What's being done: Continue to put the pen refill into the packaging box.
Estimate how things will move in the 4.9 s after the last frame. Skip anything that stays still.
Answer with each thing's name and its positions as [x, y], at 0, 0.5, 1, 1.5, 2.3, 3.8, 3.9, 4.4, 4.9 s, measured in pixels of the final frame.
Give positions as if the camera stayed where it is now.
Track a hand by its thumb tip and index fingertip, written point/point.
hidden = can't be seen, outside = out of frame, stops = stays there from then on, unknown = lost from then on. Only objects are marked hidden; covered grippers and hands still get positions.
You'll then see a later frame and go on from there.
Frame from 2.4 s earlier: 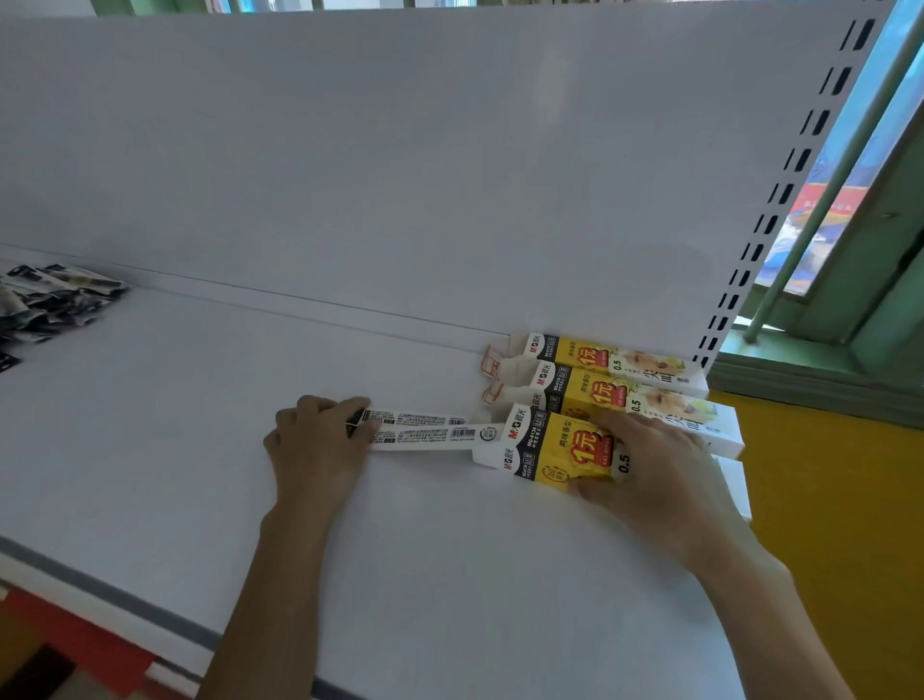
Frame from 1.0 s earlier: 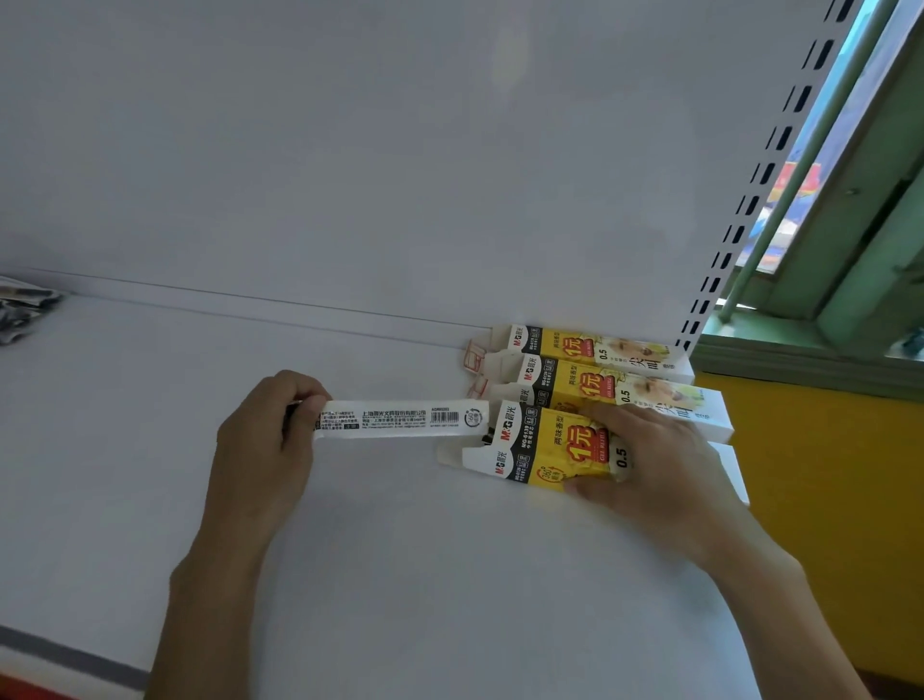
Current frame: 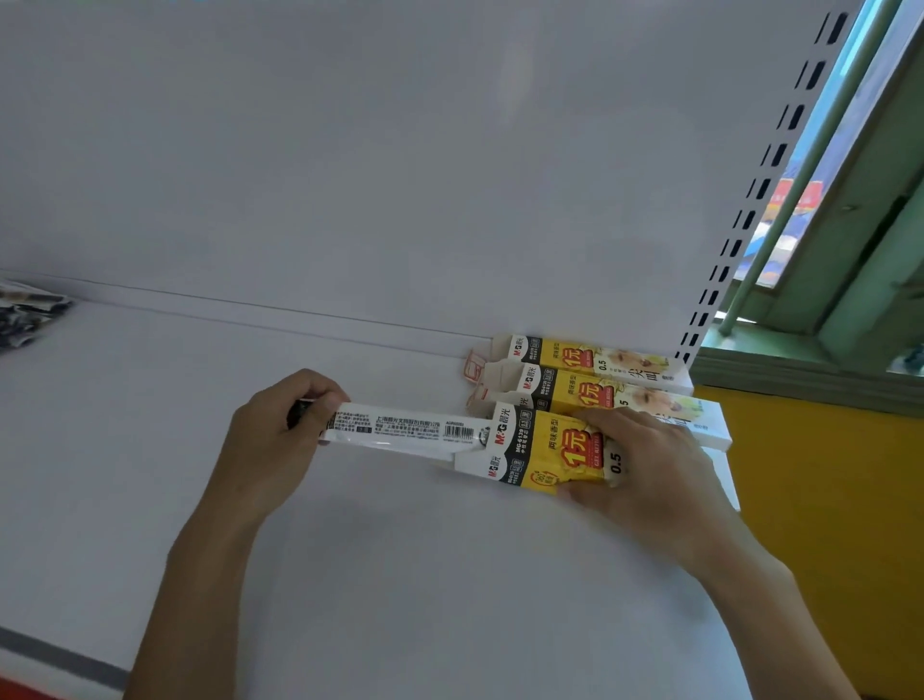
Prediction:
black and white pen refill packets: [397, 427] [453, 428] hidden hidden hidden hidden hidden hidden hidden
left hand: [328, 392]/[349, 405] [374, 381]/[394, 386] [445, 429]/[485, 433] [333, 481]/[353, 465] outside outside outside outside outside
right hand: [549, 473]/[560, 391] [542, 467]/[557, 383] [539, 466]/[551, 384] [445, 432]/[445, 387] outside outside outside outside outside

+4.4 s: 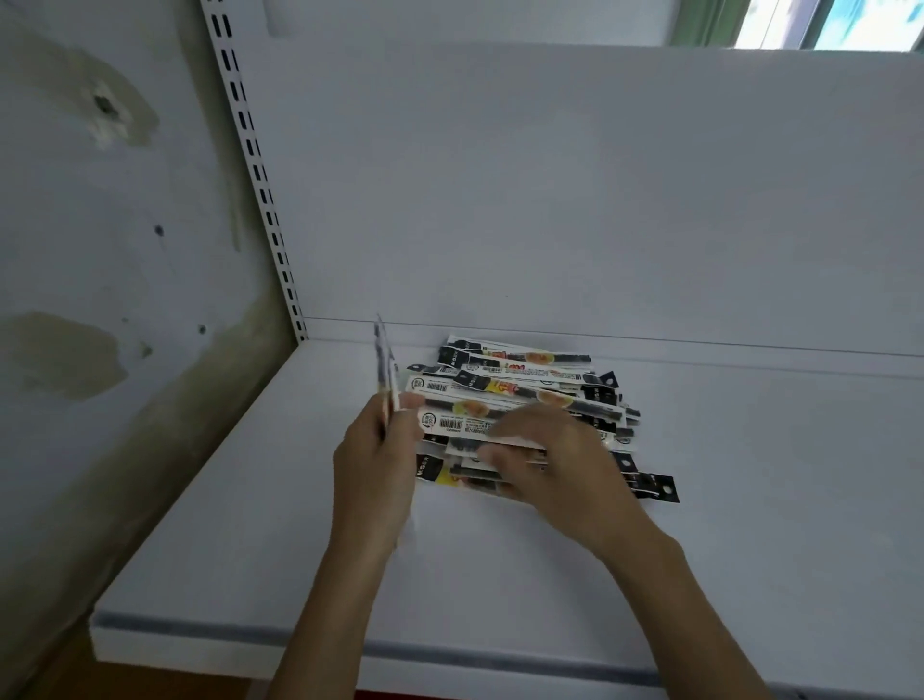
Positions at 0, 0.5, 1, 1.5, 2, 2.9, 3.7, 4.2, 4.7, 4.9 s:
pair of pen refill packets: [391, 411] [361, 431] [530, 433] outside outside outside outside outside outside outside
single pen refill packet: [498, 432] [499, 410] [719, 413] outside outside outside outside hidden hidden hidden
left hand: [409, 407]/[429, 409] [392, 406]/[410, 412] [542, 397]/[583, 446] outside outside outside outside unknown
right hand: [480, 452]/[481, 439] [523, 430]/[488, 409] [716, 421]/[712, 388] outside outside outside outside outside outside outside

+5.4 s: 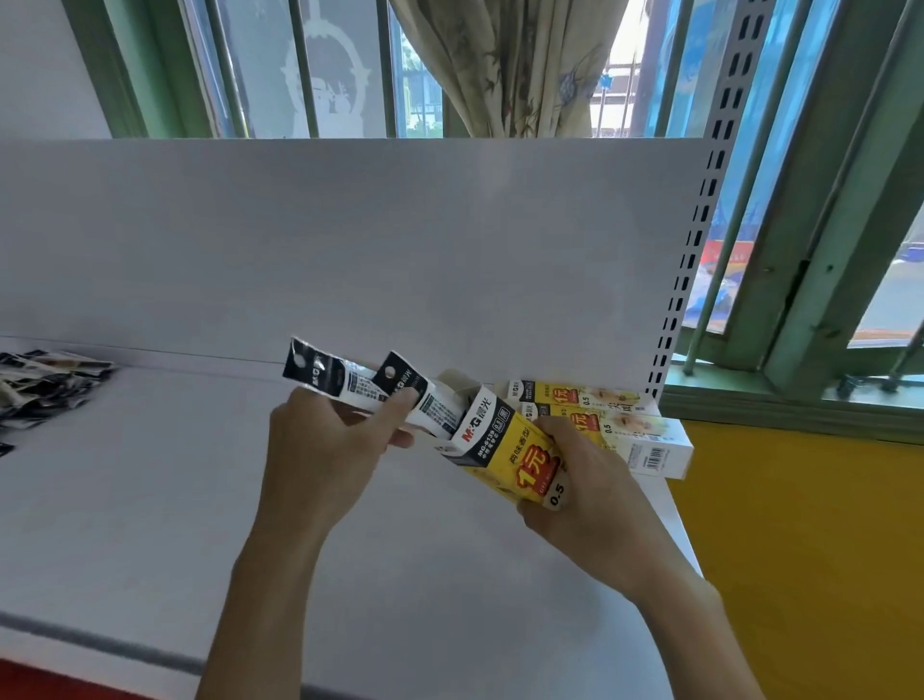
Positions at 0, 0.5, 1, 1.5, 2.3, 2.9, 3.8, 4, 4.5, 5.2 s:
yellow and white refill box: [523, 459] [529, 468] [554, 465] [586, 470] [526, 481] stops
pair of pen refill packets: [411, 404] [435, 417] [467, 437] hidden hidden hidden hidden hidden hidden hidden
left hand: [406, 377]/[400, 386] [461, 407]/[443, 414] [446, 426]/[450, 426] [508, 459]/[507, 445] outside/[3, 537] outside outside outside outside outside
right hand: [511, 493]/[517, 421] [518, 496]/[516, 425] [547, 491]/[536, 416] [587, 486]/[565, 415] [128, 489]/[141, 474] outside outside outside outside outside

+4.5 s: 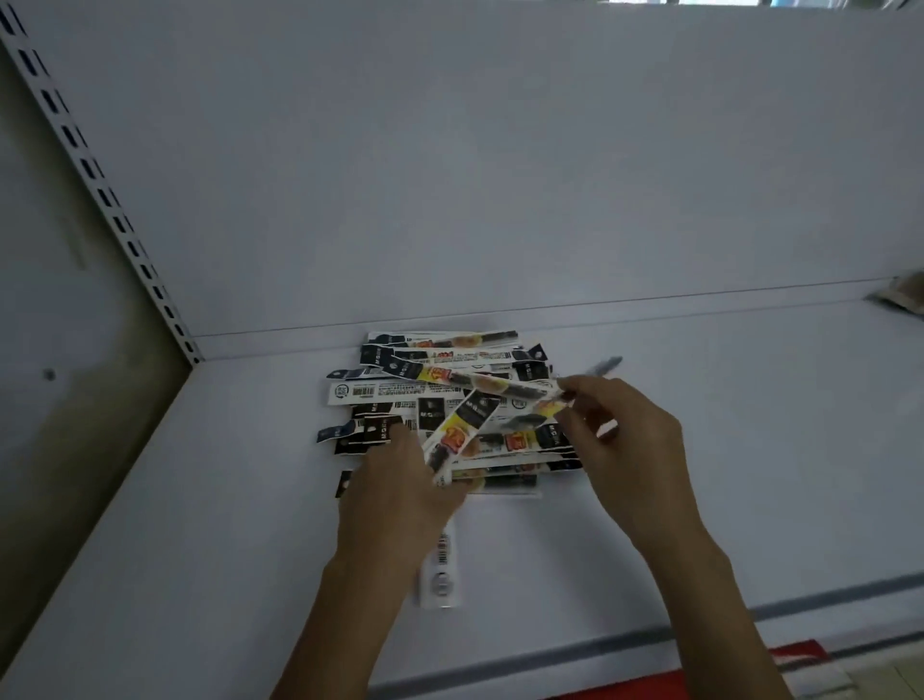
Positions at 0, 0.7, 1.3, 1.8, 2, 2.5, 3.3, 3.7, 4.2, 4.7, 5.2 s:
pair of pen refill packets: [445, 459] [781, 406] outside outside outside outside outside outside outside outside outside
single pen refill packet: [556, 404] outside outside outside outside outside outside hidden hidden hidden hidden
left hand: [478, 474]/[428, 457] [799, 434]/[778, 442] outside outside outside outside outside outside outside outside outside
right hand: [562, 406]/[554, 380] [912, 477]/outside outside outside outside outside outside outside outside outside outside

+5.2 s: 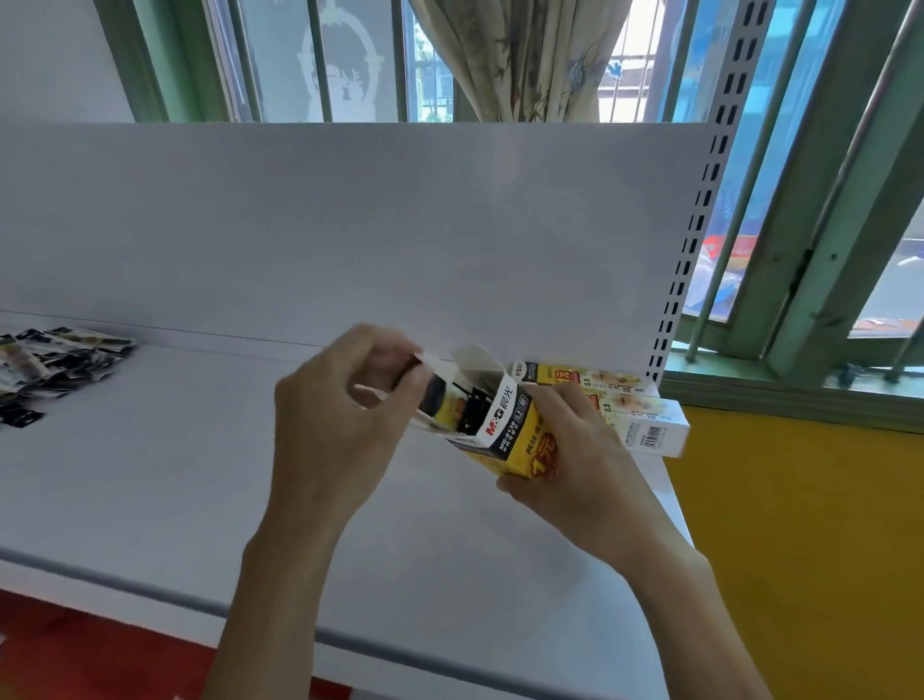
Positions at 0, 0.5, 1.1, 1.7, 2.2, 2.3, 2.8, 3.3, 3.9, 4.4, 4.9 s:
yellow and white refill box: [520, 437] [551, 446] [601, 452] [611, 461] stops
pair of pen refill packets: [440, 398] [490, 422] hidden hidden hidden hidden hidden hidden hidden hidden hidden
left hand: [436, 358]/[429, 349] [490, 425]/[475, 415] [514, 449]/[522, 415] [298, 504]/[299, 475] outside outside outside outside outside outside outside
right hand: [493, 472]/[502, 373] [532, 474]/[533, 378] [583, 465]/[583, 392] [407, 450]/[410, 410] outside outside outside outside outside outside outside

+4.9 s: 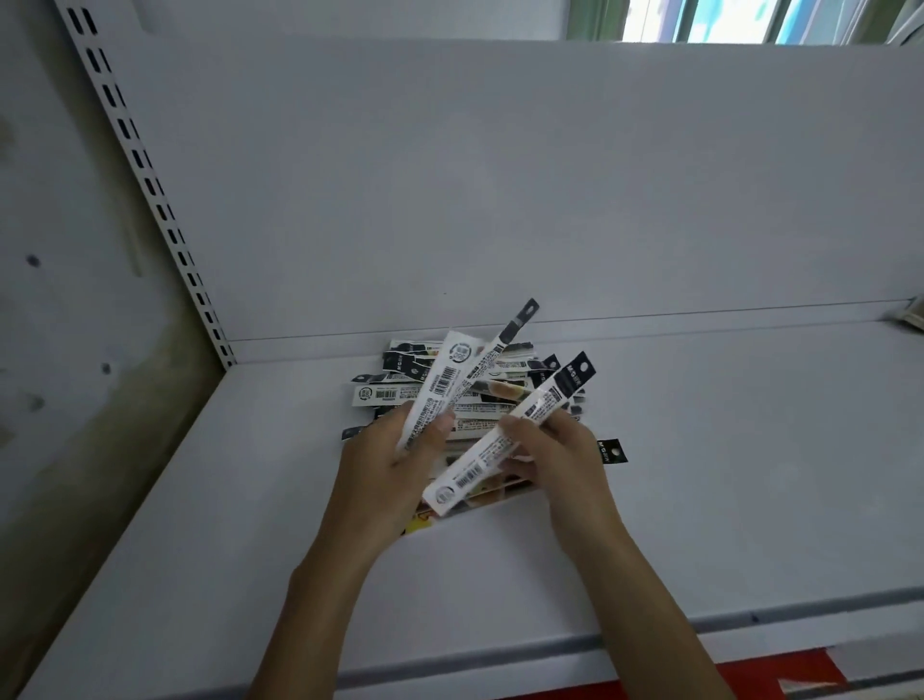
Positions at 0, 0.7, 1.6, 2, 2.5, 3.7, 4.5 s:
pair of pen refill packets: [440, 397] [520, 419] [595, 432] [899, 423] outside outside outside
single pen refill packet: [508, 433] [540, 530] [683, 436] outside outside outside outside
left hand: [447, 411]/[454, 402] [535, 448]/[544, 392] [600, 456]/[612, 460] [896, 458]/[918, 477] outside outside outside
right hand: [501, 421]/[497, 411] [486, 457]/[496, 481] [638, 395]/[638, 416] outside outside outside outside

